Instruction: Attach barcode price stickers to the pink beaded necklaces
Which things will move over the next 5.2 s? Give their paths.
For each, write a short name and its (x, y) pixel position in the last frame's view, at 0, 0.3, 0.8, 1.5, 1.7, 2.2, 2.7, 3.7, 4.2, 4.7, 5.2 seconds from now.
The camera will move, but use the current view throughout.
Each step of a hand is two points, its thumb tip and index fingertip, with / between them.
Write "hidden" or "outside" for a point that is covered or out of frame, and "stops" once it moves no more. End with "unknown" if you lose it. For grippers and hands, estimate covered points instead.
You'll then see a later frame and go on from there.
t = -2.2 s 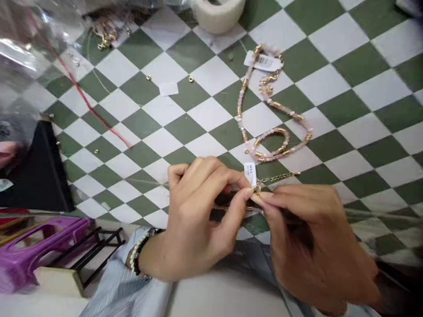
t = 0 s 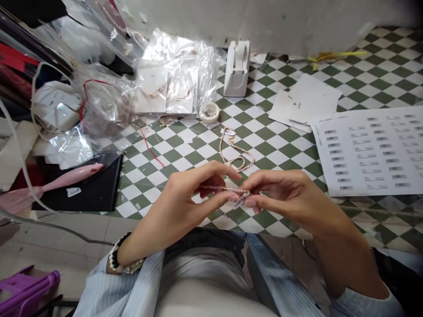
pink beaded necklace: (235, 191) (244, 199) (246, 198) (249, 198) (251, 199) (252, 203) (252, 204) (246, 194) (229, 174) (247, 174) (245, 182)
left hand: (239, 195)/(240, 183) (246, 194)/(234, 198) (262, 197)/(261, 196) (276, 200)/(259, 197) (273, 193)/(257, 198) (257, 181)/(255, 202) (266, 210)/(258, 207) (230, 195)/(196, 206) (182, 168)/(180, 166) (208, 178)/(208, 181) (224, 140)/(237, 135)
right hand: (242, 199)/(236, 196) (251, 193)/(256, 187) (267, 196)/(268, 197) (265, 193)/(267, 199) (264, 194)/(267, 203) (282, 188)/(271, 200) (281, 187)/(273, 202) (293, 170)/(288, 186) (301, 156)/(293, 172) (322, 155)/(320, 169) (308, 161)/(315, 169)

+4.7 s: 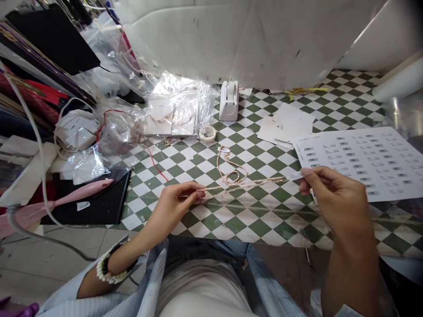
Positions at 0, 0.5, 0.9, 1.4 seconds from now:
pink beaded necklace: (231, 168) (231, 168) (230, 174) (253, 175)
left hand: (206, 190)/(207, 193) (219, 157)/(230, 153) (228, 151)/(222, 158) (268, 156)/(264, 167)
right hand: (298, 168)/(300, 180) (292, 174)/(298, 181) (313, 170)/(317, 173) (255, 177)/(256, 164)

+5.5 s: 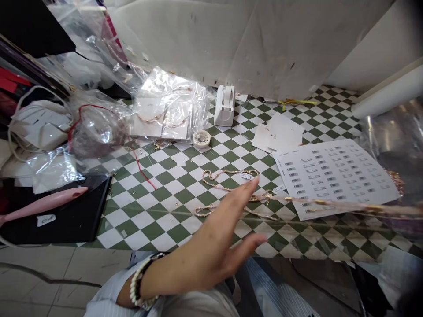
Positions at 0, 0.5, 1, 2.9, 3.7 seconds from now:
pink beaded necklace: hidden hidden (260, 208) (196, 215) (196, 215)
left hand: (264, 244)/(261, 183) (273, 242)/(273, 207) (234, 211)/(236, 218) (238, 211)/(250, 199) (292, 201)/(287, 208)

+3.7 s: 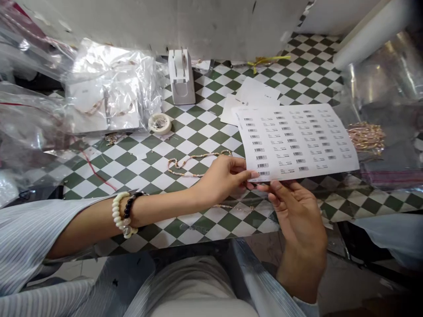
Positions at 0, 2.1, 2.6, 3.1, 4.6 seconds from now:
pink beaded necklace: hidden hidden hidden (348, 155) (232, 163)
sheet of barcode stickers: (296, 142) (228, 143) stops
left hand: (262, 175)/(258, 183) (235, 204)/(241, 197) (235, 207)/(240, 204) (238, 196)/(248, 184) (219, 145)/(222, 136)

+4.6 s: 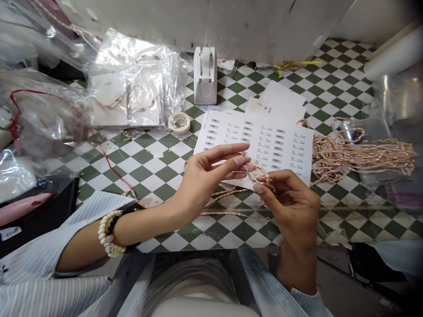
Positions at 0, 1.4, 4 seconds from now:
pink beaded necklace: (259, 174) (276, 176) hidden
left hand: (251, 155)/(253, 146) (252, 156)/(255, 127) (208, 202)/(219, 208)
right hand: (253, 183)/(261, 181) (297, 178)/(300, 177) (290, 204)/(291, 195)

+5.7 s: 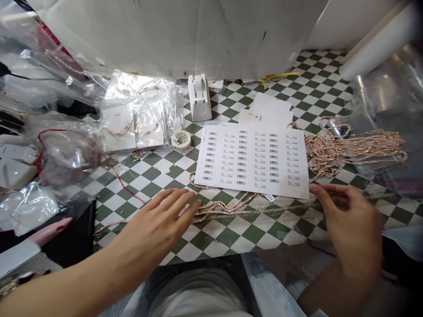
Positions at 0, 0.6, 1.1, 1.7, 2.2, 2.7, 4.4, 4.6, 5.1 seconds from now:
sheet of barcode stickers: (253, 160) (252, 161) (246, 161) (246, 154) (263, 156) (289, 134) stops
white barcode sticker: (283, 184) (301, 193) (286, 189) (270, 183) (237, 157) (264, 193) (262, 242) (271, 245) (282, 254)
right hand: (302, 186)/(314, 189) (301, 193)/(299, 189) (282, 195)/(284, 198) (268, 194)/(272, 190) (317, 176)/(329, 181) unknown

